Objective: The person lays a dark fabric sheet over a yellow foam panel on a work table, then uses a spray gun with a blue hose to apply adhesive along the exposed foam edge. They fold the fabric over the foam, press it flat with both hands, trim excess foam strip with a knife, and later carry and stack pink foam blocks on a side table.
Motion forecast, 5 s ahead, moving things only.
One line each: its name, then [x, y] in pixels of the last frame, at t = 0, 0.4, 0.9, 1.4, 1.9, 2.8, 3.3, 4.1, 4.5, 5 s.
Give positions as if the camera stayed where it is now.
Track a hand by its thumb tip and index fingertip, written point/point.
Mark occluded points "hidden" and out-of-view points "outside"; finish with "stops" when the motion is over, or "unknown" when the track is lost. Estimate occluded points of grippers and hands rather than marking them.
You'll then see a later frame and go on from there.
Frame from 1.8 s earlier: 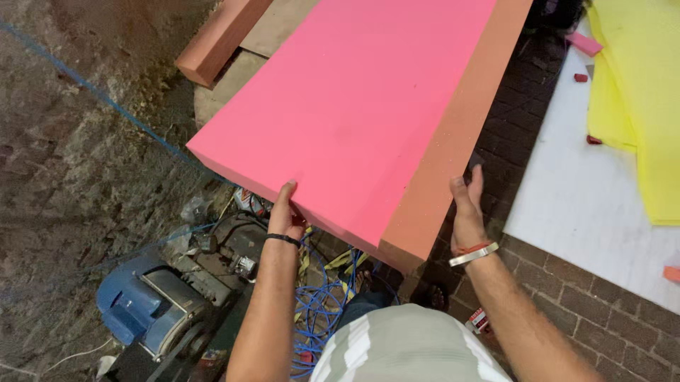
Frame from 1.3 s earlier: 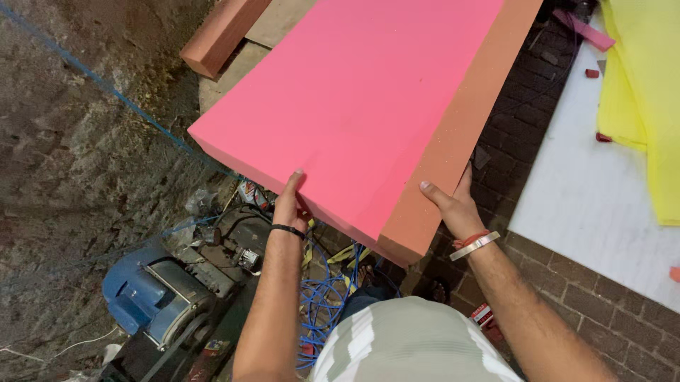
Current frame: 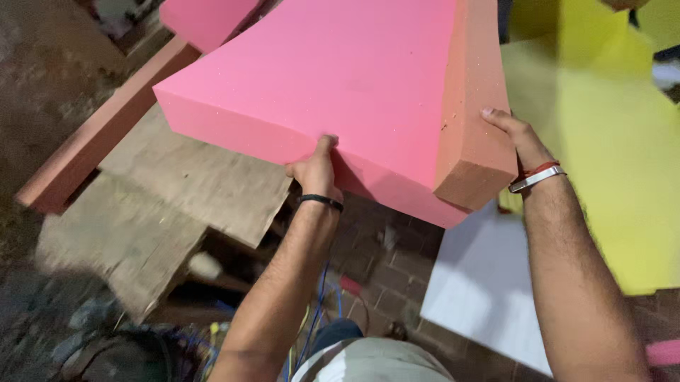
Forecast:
large pink foam panel with orange edge strip: [356, 90] [421, 4] outside outside outside outside outside outside outside outside
left hand: [333, 137]/[295, 160] [401, 49]/[361, 74] outside outside outside outside outside outside outside outside
right hand: [489, 114]/[477, 112] [544, 19]/[530, 28] outside outside outside outside outside outside outside outside

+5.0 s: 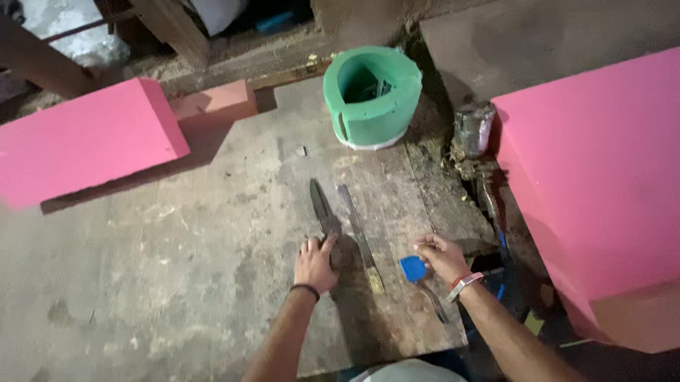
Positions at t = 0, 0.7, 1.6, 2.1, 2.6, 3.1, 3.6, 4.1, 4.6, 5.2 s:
large metal scissors: [326, 223] [324, 243] [324, 243] hidden hidden hidden [322, 223] [319, 220] [355, 175] [372, 146]
green foam tub: [372, 97] [376, 102] [383, 55] [389, 50] [456, 27] [457, 27] [455, 25] stops
blue tape measure: [413, 268] [413, 268] [413, 268] [413, 268] [413, 268] [413, 268] [413, 268] [407, 265] [446, 127] [466, 94]
left hand: [330, 267]/[331, 233] [379, 146]/[369, 108] [378, 93]/[375, 68] [370, 79]/[374, 66] [437, 57]/[442, 32] [438, 67]/[440, 29] [348, 257]/[340, 234] [340, 243]/[320, 224] [369, 209]/[357, 189] [385, 189]/[376, 171]
right hand: [418, 247]/[417, 243] [466, 252]/[474, 247] [403, 260]/[417, 233] [403, 258]/[415, 235] [400, 250]/[413, 230] [396, 256]/[411, 235] [400, 244]/[413, 212] [404, 277]/[405, 250] [435, 149]/[450, 119] [470, 106]/[465, 86]

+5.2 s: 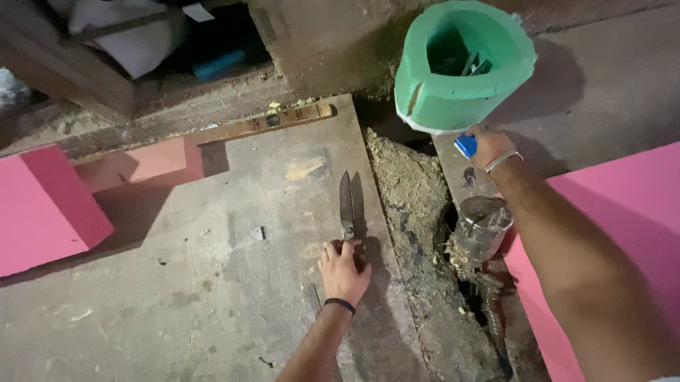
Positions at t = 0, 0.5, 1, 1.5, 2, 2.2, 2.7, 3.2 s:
large metal scissors: [348, 225] [347, 224] [349, 218] [353, 257] [352, 233] [377, 149] outside outside
blue tape measure: [466, 145] [466, 145] [454, 42] stops
left hand: [365, 266]/[355, 241] [366, 262]/[355, 240] [368, 258]/[358, 236] [364, 288]/[366, 277] [304, 266]/[318, 261] [285, 241]/[295, 221] [301, 204]/[307, 188] [309, 234]/[313, 222]
right hand: [469, 157]/[464, 131] [460, 160]/[467, 135] [432, 109]/[437, 89] [399, 300]/[404, 265] [363, 273]/[379, 262] [374, 197]/[387, 198] [347, 44]/[356, 53] [334, 33]/[352, 26]

